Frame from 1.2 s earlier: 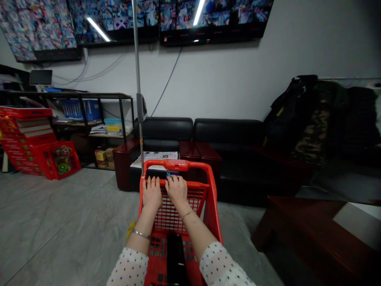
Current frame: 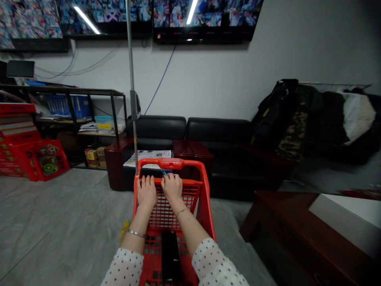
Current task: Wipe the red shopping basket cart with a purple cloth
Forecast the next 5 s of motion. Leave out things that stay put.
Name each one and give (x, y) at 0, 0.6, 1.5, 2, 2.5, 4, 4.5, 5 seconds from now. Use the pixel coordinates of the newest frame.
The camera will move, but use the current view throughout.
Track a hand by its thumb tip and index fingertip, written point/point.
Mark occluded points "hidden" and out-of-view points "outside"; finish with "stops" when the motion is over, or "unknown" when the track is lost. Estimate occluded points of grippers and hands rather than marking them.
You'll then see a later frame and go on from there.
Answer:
purple cloth: (168, 174) (163, 174) (180, 175) (169, 173) (182, 176) (184, 173) (183, 176) (171, 175)
left hand: (153, 191)/(153, 177) (151, 188)/(152, 176) (160, 186)/(152, 176) (157, 185)/(152, 176) (159, 184)/(153, 176) (159, 186)/(153, 176) (157, 186)/(152, 176) (155, 187)/(151, 176)
right hand: (164, 179)/(164, 178) (158, 179)/(159, 178) (177, 179)/(177, 178) (164, 180)/(164, 177) (177, 179)/(177, 177) (179, 178)/(180, 172) (182, 177)/(182, 175) (168, 179)/(168, 177)

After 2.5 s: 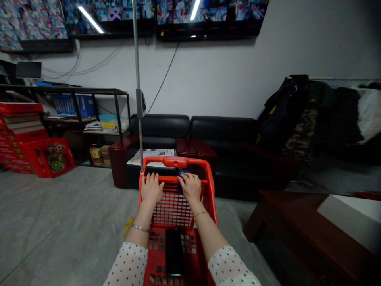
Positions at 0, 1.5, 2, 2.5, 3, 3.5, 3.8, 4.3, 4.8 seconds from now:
purple cloth: (185, 174) (187, 171) (187, 174) (175, 173) (178, 172) (187, 175) (178, 173) (189, 173) (207, 164)
right hand: (180, 177)/(181, 175) (183, 176)/(184, 170) (186, 175)/(185, 173) (171, 177)/(172, 175) (175, 175)/(175, 175) (186, 177)/(186, 175) (176, 176)/(175, 175) (187, 175)/(188, 177) (200, 171)/(202, 170)

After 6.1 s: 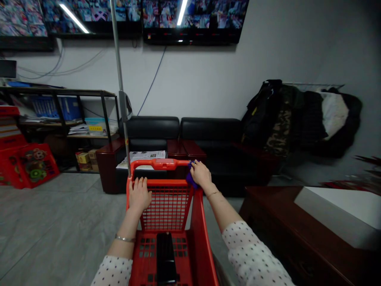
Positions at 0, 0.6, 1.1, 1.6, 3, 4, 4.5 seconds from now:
purple cloth: (192, 176) (194, 186) (197, 219) (191, 187) (166, 161) (165, 151) (162, 160)
right hand: (192, 167)/(192, 163) (195, 180)/(193, 175) (197, 210)/(194, 203) (190, 183)/(194, 173) (167, 158)/(169, 159) (165, 147)/(167, 147) (157, 163)/(161, 158)

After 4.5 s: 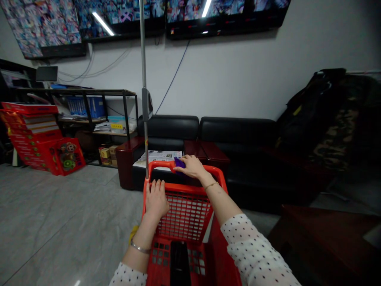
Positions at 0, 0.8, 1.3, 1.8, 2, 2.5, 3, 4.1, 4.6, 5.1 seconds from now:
purple cloth: (180, 163) (176, 161) (212, 170) (220, 200) (216, 182) (215, 214) (228, 269) (168, 189) (180, 183) (155, 189)
red shopping basket cart: (183, 226) (182, 228) (184, 232) (185, 236) (184, 237) (180, 236) (182, 235) (182, 237) (189, 239) (188, 237)
left hand: (165, 199)/(163, 181) (165, 200)/(163, 181) (163, 198)/(162, 181) (164, 199)/(162, 180) (163, 198)/(161, 180) (161, 198)/(160, 180) (161, 198)/(160, 180) (147, 217)/(144, 192) (145, 255)/(146, 218) (142, 261)/(147, 222)
right hand: (174, 166)/(179, 160) (173, 164)/(176, 162) (211, 163)/(213, 165) (222, 196)/(221, 187) (217, 183)/(216, 177) (219, 212)/(214, 199) (230, 257)/(217, 241) (164, 183)/(165, 179) (181, 176)/(181, 176) (153, 188)/(155, 182)

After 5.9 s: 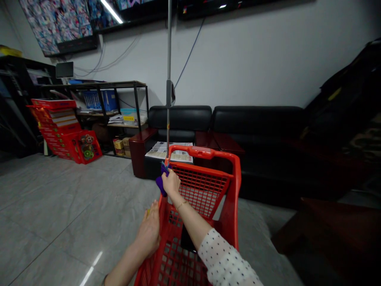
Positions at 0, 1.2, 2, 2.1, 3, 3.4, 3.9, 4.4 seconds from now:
purple cloth: (162, 180) (160, 183) (165, 165) (163, 161) (162, 167) (165, 166) (158, 179) (161, 161)
left hand: (153, 237)/(159, 202) (153, 236)/(157, 204) (156, 239)/(156, 204) (155, 239)/(156, 204) (157, 238)/(159, 202) (157, 237)/(157, 203) (158, 238)/(158, 203) (152, 253)/(148, 218)
right hand: (165, 173)/(167, 169) (165, 176)/(165, 172) (167, 160)/(169, 157) (167, 155)/(169, 155) (159, 172)/(163, 165) (166, 165)/(169, 161) (159, 179)/(163, 175) (156, 172)/(157, 169)

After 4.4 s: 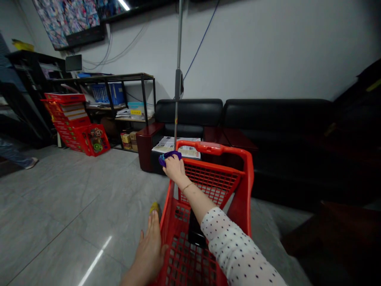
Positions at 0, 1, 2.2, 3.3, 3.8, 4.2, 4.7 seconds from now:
purple cloth: (169, 157) (165, 175) (143, 283) outside (220, 210) (228, 248) (218, 201)
red shopping basket cart: (202, 211) (201, 218) (196, 227) (194, 229) (194, 226) (190, 223) (192, 220)
left hand: (159, 247)/(155, 213) (168, 240)/(151, 209) (170, 192)/(166, 171) (183, 233)/(179, 203) (177, 246)/(182, 217) (170, 234)/(163, 207) (171, 240)/(173, 211)
right hand: (164, 168)/(165, 165) (161, 185)/(162, 176) outside/(135, 282) outside/(231, 278) (223, 223)/(224, 207) (229, 268)/(227, 242) (217, 214)/(219, 202)

